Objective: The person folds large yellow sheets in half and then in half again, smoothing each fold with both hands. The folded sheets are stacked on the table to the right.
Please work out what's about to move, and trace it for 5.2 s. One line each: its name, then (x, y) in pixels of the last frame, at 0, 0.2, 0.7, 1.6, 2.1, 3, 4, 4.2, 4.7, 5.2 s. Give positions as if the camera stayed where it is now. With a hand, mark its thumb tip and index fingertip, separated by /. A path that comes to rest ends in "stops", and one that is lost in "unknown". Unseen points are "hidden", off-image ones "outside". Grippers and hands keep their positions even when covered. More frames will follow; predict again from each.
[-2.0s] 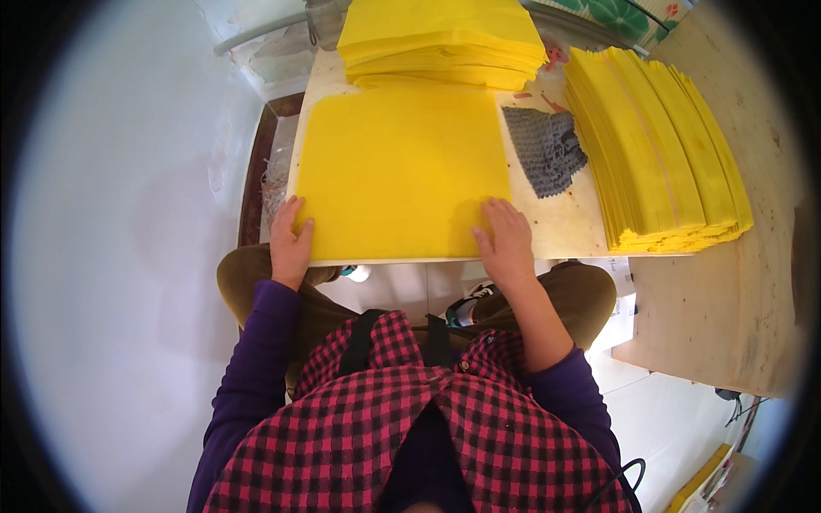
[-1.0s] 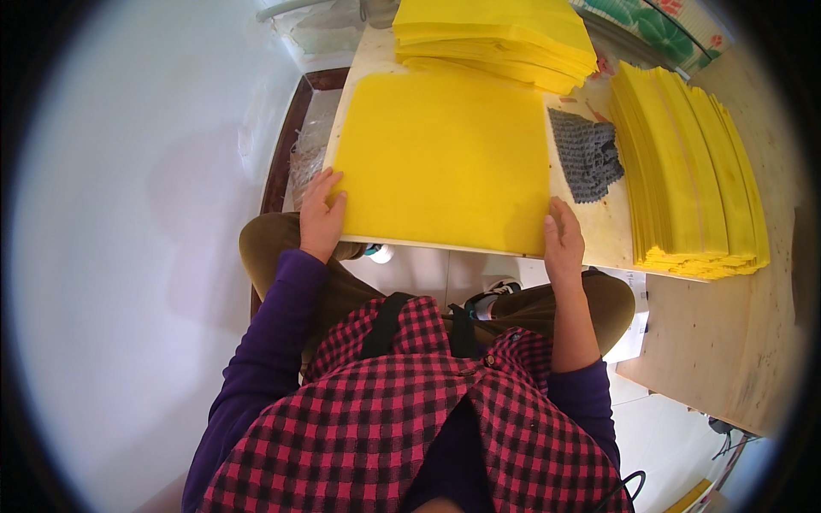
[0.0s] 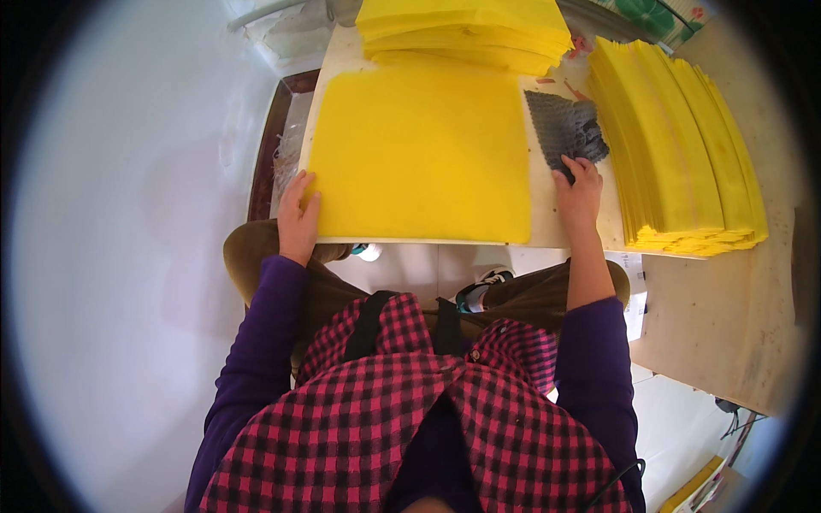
left hand: (314, 196)/(309, 176) (303, 190)/(302, 172) (297, 187)/(298, 166) (481, 213)/(493, 180) (485, 223)/(494, 180) (479, 222)/(487, 183) (472, 204)/(484, 180) (473, 205)/(485, 180) (473, 207)/(482, 181) (477, 207)/(491, 182)
right hand: (561, 172)/(567, 160) (564, 166)/(564, 161) (578, 203)/(575, 199) (540, 271)/(531, 273) (519, 248)/(520, 232) (503, 231)/(510, 198) (563, 168)/(565, 166) (571, 169)/(572, 170) (531, 234)/(531, 219) (532, 212)/(532, 209)

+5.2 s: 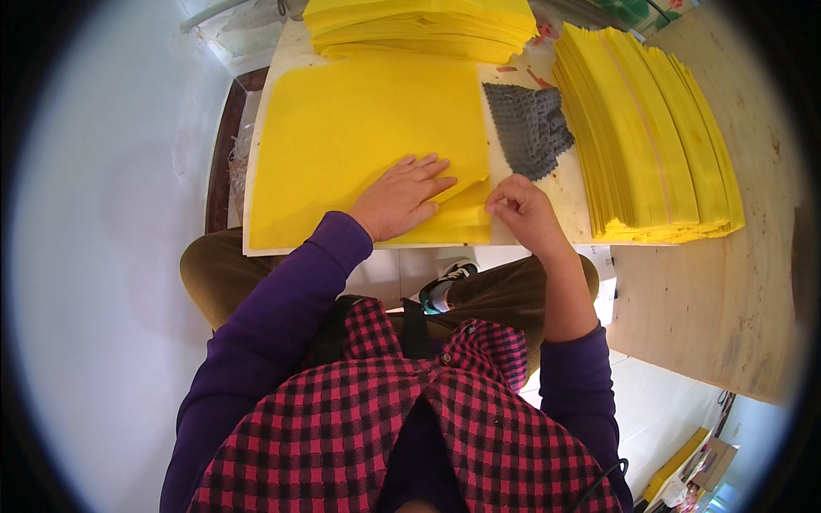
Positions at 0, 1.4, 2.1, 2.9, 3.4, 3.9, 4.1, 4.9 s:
bunch of yellow paper sheets: (373, 150) (371, 151) (372, 150) (371, 150) (364, 150) (364, 149) (362, 149) (352, 150)
left hand: (433, 206)/(448, 178) (431, 206)/(436, 180) (440, 226)/(451, 179) (426, 218)/(452, 172) (377, 224)/(403, 184) (258, 227)/(268, 185) (262, 220)/(263, 182) (268, 209)/(267, 188)
right hand: (492, 209)/(493, 205) (492, 223)/(495, 214) (491, 203)/(495, 196) (479, 205)/(472, 185) (474, 201)/(473, 191) (480, 206)/(478, 194) (485, 208)/(480, 195) (487, 212)/(482, 195)

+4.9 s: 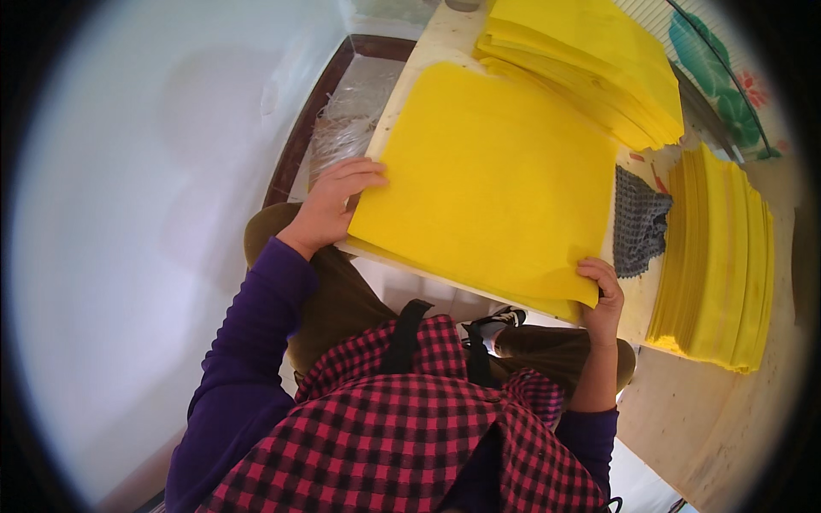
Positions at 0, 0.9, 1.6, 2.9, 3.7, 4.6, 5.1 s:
left hand: (375, 203)/(383, 182) (372, 177)/(378, 172) (379, 156)/(370, 168) (389, 165)/(374, 164) (390, 166)/(375, 164) (385, 165)/(372, 164) (366, 152)/(364, 143)
right hand: (576, 287)/(580, 271) (588, 260)/(589, 255) (605, 226)/(601, 237) (598, 228)/(604, 229) (615, 225)/(624, 218) (509, 219)/(549, 188) (541, 224)/(582, 202)

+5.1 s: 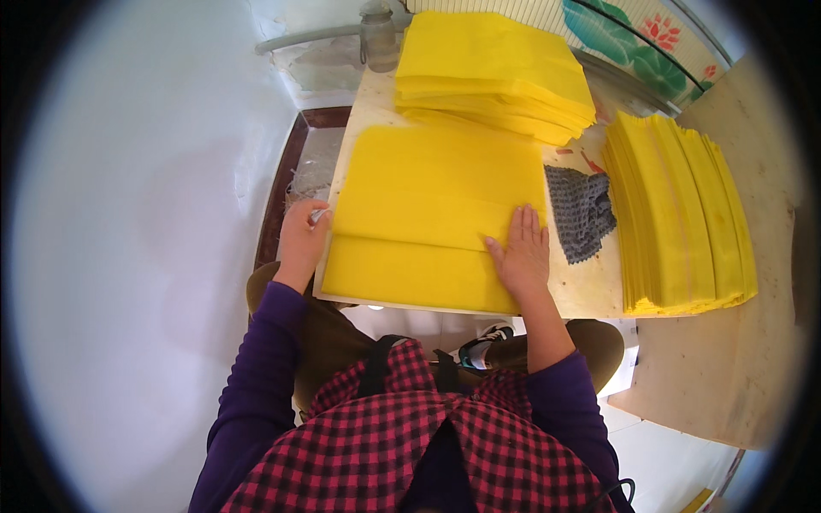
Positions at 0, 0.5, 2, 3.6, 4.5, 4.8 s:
left hand: (326, 215)/(323, 209) (483, 249)/(472, 212) (411, 236)/(390, 200) (329, 234)/(340, 233) (332, 230)/(332, 225) (327, 218)/(338, 220)

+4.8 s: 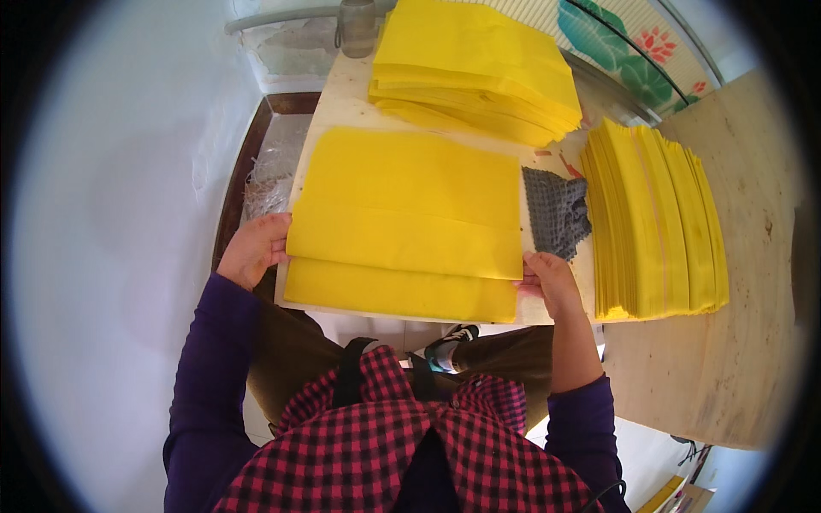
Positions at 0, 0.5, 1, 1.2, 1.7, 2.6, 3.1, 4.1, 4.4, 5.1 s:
left hand: (288, 217)/(300, 218) (314, 171)/(319, 169) (317, 160)/(322, 153) (313, 161)/(317, 158) (311, 162)/(312, 161) (308, 174)/(313, 168) (308, 176)/(318, 166) (298, 196)/(311, 192) stops
right hand: (526, 252)/(521, 262) (521, 215)/(520, 218) (516, 183)/(522, 186) (519, 183)/(523, 183) (521, 183)/(519, 183) (513, 202)/(513, 197) (513, 208)/(512, 202) (525, 219)/(518, 217) (539, 209)/(532, 198) (441, 216)/(453, 185)

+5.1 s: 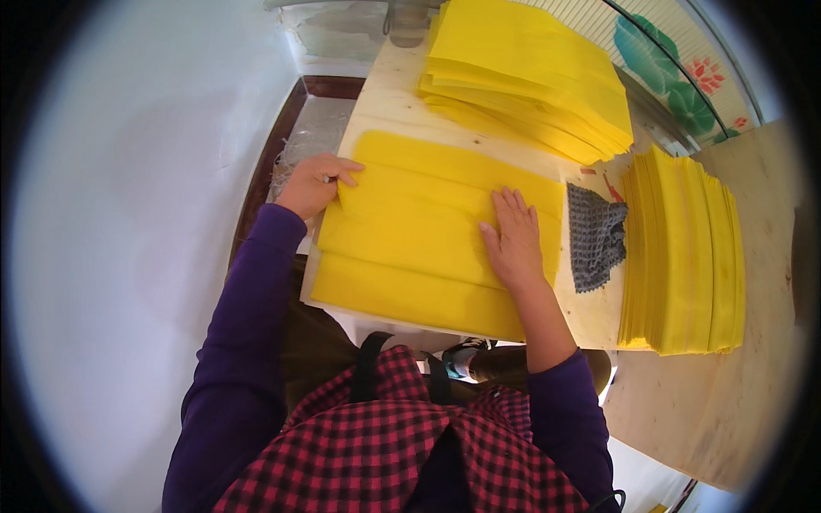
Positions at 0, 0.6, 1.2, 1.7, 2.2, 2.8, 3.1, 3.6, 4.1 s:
left hand: (330, 187)/(348, 184) (375, 164)/(383, 141) (437, 211)/(432, 182) (432, 212)/(431, 185) (426, 220)/(426, 181) (381, 210)/(360, 171) (442, 202)/(428, 154) (435, 205)/(411, 166) (393, 195)/(365, 159)
right hand: (482, 225)/(498, 194) (481, 227)/(498, 195) (483, 228)/(504, 195) (478, 231)/(499, 200) (475, 232)/(497, 199) (498, 237)/(532, 208) (498, 234)/(532, 207) (500, 236)/(532, 207) (407, 199)/(442, 164)

